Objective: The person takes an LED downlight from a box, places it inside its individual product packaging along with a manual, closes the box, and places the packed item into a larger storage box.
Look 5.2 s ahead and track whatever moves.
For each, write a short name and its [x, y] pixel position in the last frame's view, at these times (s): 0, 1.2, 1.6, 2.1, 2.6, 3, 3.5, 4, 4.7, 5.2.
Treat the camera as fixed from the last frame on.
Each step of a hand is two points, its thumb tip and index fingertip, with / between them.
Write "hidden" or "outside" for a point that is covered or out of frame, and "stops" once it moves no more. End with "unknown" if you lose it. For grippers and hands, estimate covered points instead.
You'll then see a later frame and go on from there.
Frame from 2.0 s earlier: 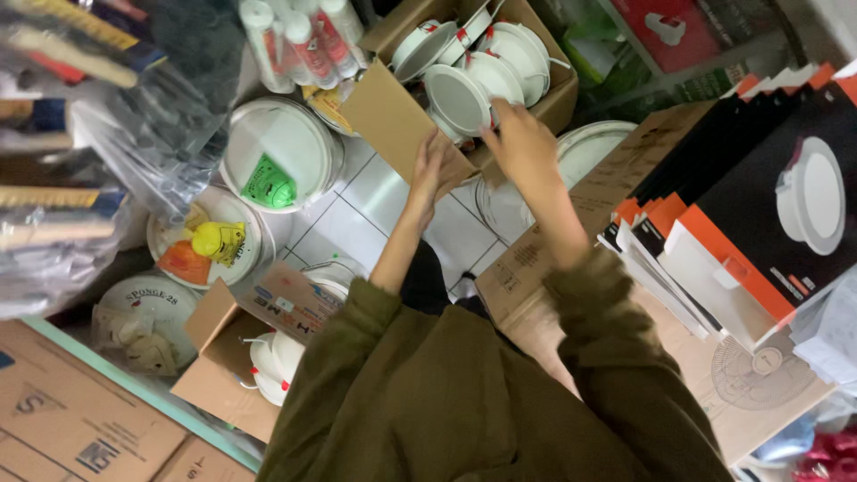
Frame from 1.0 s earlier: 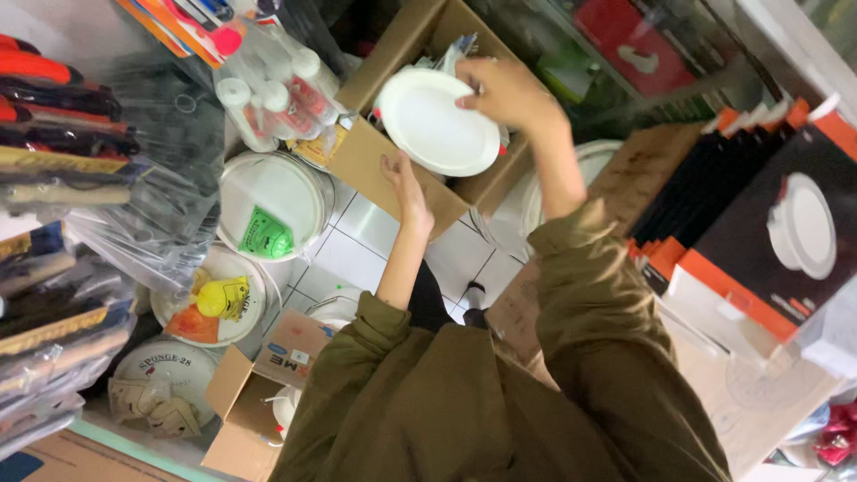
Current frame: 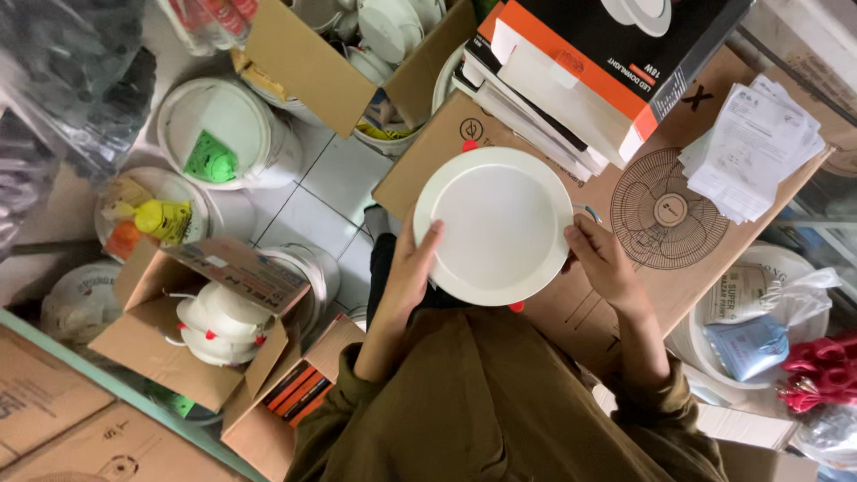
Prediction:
round white LED downlight with red clips: [493, 226] [438, 292] stops
black and orange downlight product box: [609, 51] [609, 59] [599, 77] [505, 167] [452, 237] [407, 240] [443, 313] [451, 321] [437, 323] [427, 343]
left hand: [439, 222]/[436, 194] [521, 24]/[501, 16] [516, 51]/[505, 18] [401, 263]/[389, 236] [322, 291]/[307, 273] [340, 335]/[285, 307] [323, 464]/[338, 344] [372, 432]/[365, 351] [390, 406]/[358, 365] [427, 471]/[350, 434]
right hand: [569, 230]/[556, 241] [669, 131]/[647, 156] [713, 131]/[689, 154] [569, 225]/[643, 160] [512, 228]/[512, 217] [493, 228]/[483, 189] [516, 308]/[490, 235] [592, 303]/[515, 262] [563, 355]/[528, 342] [567, 319]/[544, 327]

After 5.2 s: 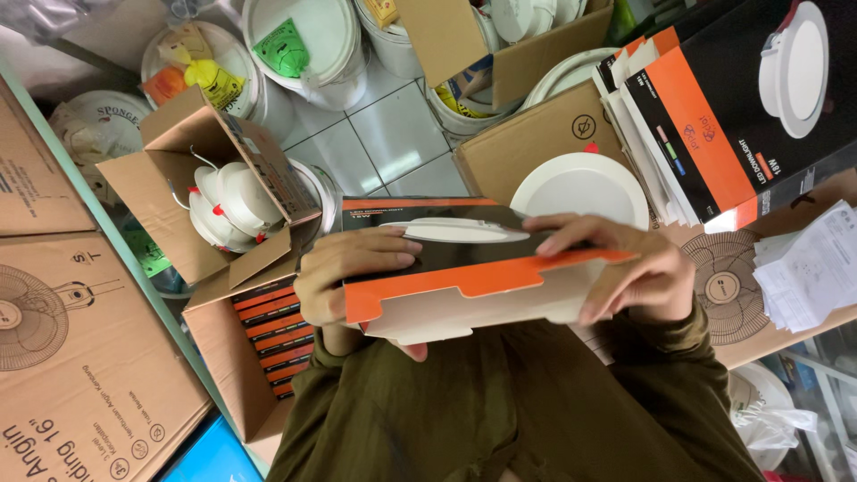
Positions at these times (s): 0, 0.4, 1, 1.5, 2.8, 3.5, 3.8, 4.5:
black and orange downlight product box: [471, 265] [470, 274] [475, 271] [485, 261] [502, 238] [498, 189] [502, 182] [505, 179]
left hand: [422, 360]/[386, 280] [395, 344]/[372, 274] [381, 354]/[384, 309] [391, 327]/[404, 288] [419, 287]/[409, 258] [434, 245]/[403, 230] [433, 247]/[406, 228] [437, 243]/[404, 219]
right hand: [624, 314]/[588, 314] [618, 336]/[579, 308] [610, 264]/[582, 265] [592, 232]/[576, 252] [588, 261]/[608, 223] [569, 214]/[627, 165] [568, 216]/[638, 169] [574, 220]/[637, 169]

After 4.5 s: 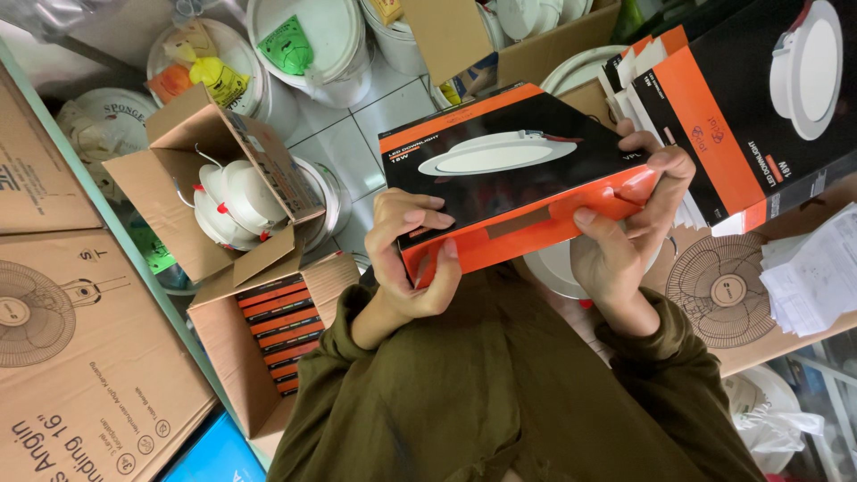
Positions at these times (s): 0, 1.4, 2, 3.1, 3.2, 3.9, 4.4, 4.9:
black and orange downlight product box: [516, 177] [451, 198] [450, 203] [554, 112] [508, 123] [453, 212] [466, 192] [429, 194]
left hand: [444, 239]/[413, 215] [386, 284]/[358, 227] [356, 304]/[371, 239] [347, 203]/[264, 172] [330, 222]/[321, 180] [380, 254]/[352, 225] [392, 283]/[363, 183] [302, 256]/[345, 203]
right hand: [583, 220]/[649, 169] [509, 262]/[504, 239] [510, 267]/[525, 211] [585, 202]/[595, 163] [565, 204]/[574, 170] [584, 230]/[602, 126] [607, 166]/[623, 118] [528, 168]/[511, 124]

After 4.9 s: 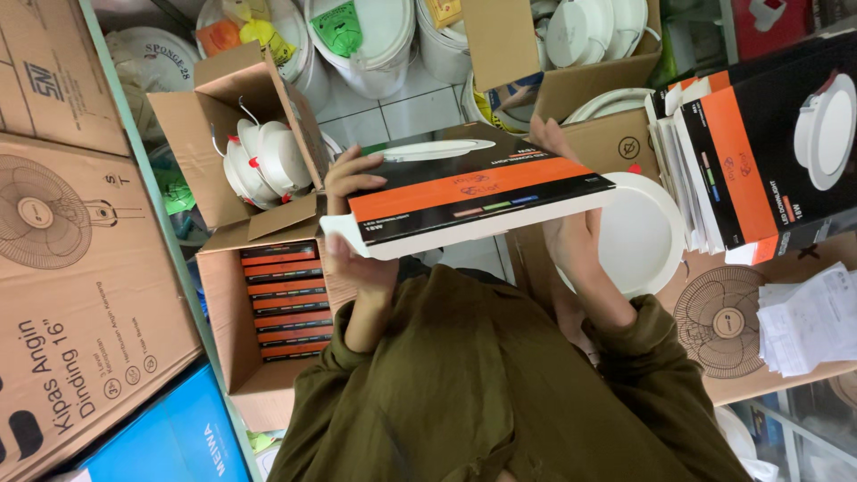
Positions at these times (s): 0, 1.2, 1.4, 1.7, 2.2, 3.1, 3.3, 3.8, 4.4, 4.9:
round white LED downlight with red clips: [621, 234] [621, 234] [621, 234] [621, 234] [621, 234] [609, 221] [611, 229] [627, 216] [594, 191] [518, 200]
black and orange downlight product box: [466, 187] [475, 211] [471, 214] [466, 226] [464, 225] [429, 238] [448, 232] [426, 197] [424, 178] [457, 187]
left hand: [339, 230]/[383, 185] [422, 280]/[361, 198] [450, 301]/[387, 226] [453, 312]/[390, 234] [455, 287]/[393, 212] [396, 271]/[355, 193] [411, 265]/[375, 187] [396, 228]/[346, 165] [430, 206]/[375, 150] [459, 221]/[402, 159]
right hand: [566, 175]/[552, 130] [549, 245]/[545, 245] [517, 247]/[527, 173] [502, 277]/[511, 187] [502, 268]/[505, 192] [585, 195]/[598, 144] [592, 203]/[606, 162] [654, 201]/[666, 189] [677, 236]/[713, 221] [540, 230]/[588, 226]

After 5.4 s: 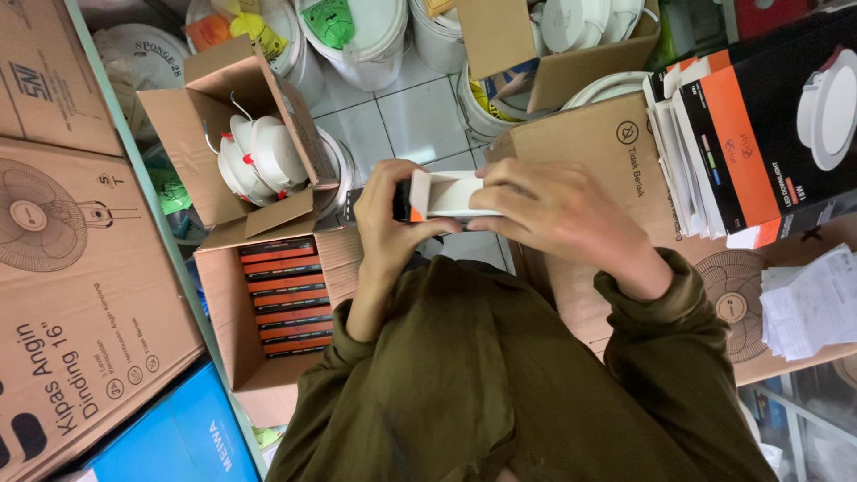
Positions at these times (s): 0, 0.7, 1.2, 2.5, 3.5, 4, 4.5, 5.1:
round white LED downlight with red clips: [458, 197] [460, 193] [451, 215] [462, 224] [482, 198] [502, 206] [536, 219] [665, 243]
black and orange downlight product box: [453, 194] [451, 183] [447, 201] [472, 210] [484, 172] [516, 180] [546, 204] [615, 232]
left hand: [463, 225]/[415, 173] [413, 217]/[381, 170] [392, 251]/[360, 184] [417, 301]/[363, 218] [401, 231]/[343, 158] [420, 207]/[417, 195] [444, 228]/[426, 165] [537, 187]/[561, 136]
right hand: [479, 228]/[486, 204] [511, 206]/[509, 194] [541, 224]/[554, 193] [569, 182]/[598, 152] [574, 220]/[626, 159] [618, 207]/[637, 182] [639, 229]/[714, 183] [769, 306]/[825, 294]

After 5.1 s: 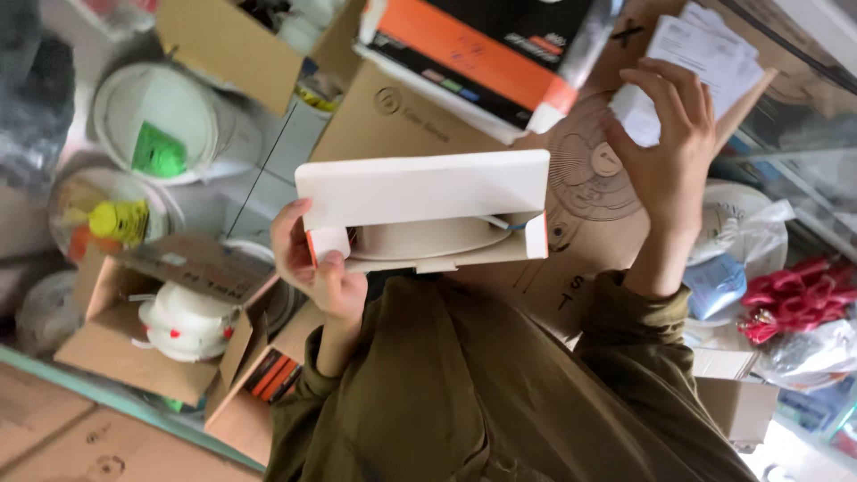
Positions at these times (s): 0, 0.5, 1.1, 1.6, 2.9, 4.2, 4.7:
round white LED downlight with red clips: [428, 241] [453, 244] [445, 235] [399, 235] [416, 243] [447, 245] [448, 246]
black and orange downlight product box: [426, 217] [448, 221] [458, 207] [394, 207] [450, 203] [463, 215] [464, 216]
white printed manual sheet: [703, 60] [711, 95] [731, 96] [574, 158] [574, 238] [534, 263] [473, 265]
left hand: [332, 253]/[304, 202] [349, 242]/[333, 185] [352, 240]/[340, 183] [356, 244]/[350, 178] [385, 251]/[366, 182] [357, 259]/[361, 180] [361, 262]/[367, 183]
right hand: [608, 125]/[633, 80] [660, 143]/[664, 131] [774, 181]/[801, 172] [640, 199]/[722, 179] [651, 258]/[707, 243] [623, 279]/[600, 252] [529, 288]/[518, 262]

